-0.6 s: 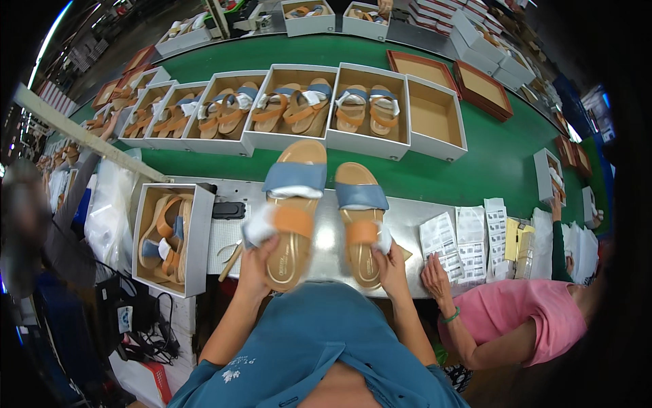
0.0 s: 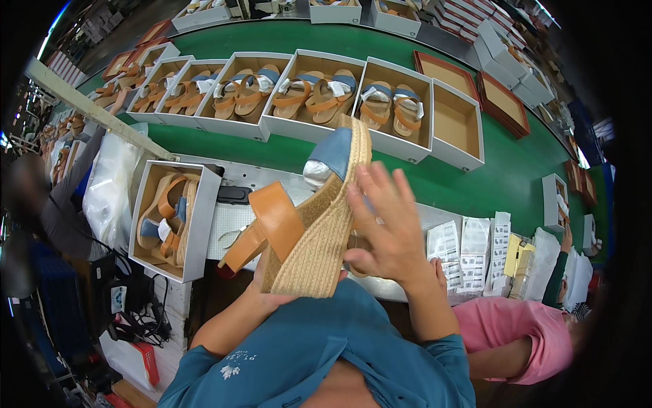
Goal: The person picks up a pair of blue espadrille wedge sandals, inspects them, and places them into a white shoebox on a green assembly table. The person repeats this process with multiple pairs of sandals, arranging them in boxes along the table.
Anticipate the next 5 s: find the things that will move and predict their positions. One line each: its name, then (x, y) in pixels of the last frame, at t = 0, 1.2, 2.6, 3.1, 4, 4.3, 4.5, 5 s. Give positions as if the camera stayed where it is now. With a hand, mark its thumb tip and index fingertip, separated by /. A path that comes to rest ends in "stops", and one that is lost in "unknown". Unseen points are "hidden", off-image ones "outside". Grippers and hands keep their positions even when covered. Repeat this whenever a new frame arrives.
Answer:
blue and tan wedge sandal with hang tag: (311, 219) (305, 216) (297, 212) (293, 220) (272, 227) (270, 225) (273, 213) (283, 209)
left hand: (279, 222)/(325, 216) (261, 219)/(309, 213) (261, 231)/(203, 188) (247, 239)/(199, 191) (230, 231)/(194, 179) (212, 205)/(191, 166) (261, 229)/(226, 184) (287, 239)/(236, 186)
right hand: (339, 248)/(352, 184) (339, 228)/(354, 181) (336, 227)/(381, 192) (387, 223)/(387, 195) (316, 254)/(346, 214) (346, 243)/(331, 223) (342, 243)/(325, 222) (381, 244)/(372, 233)

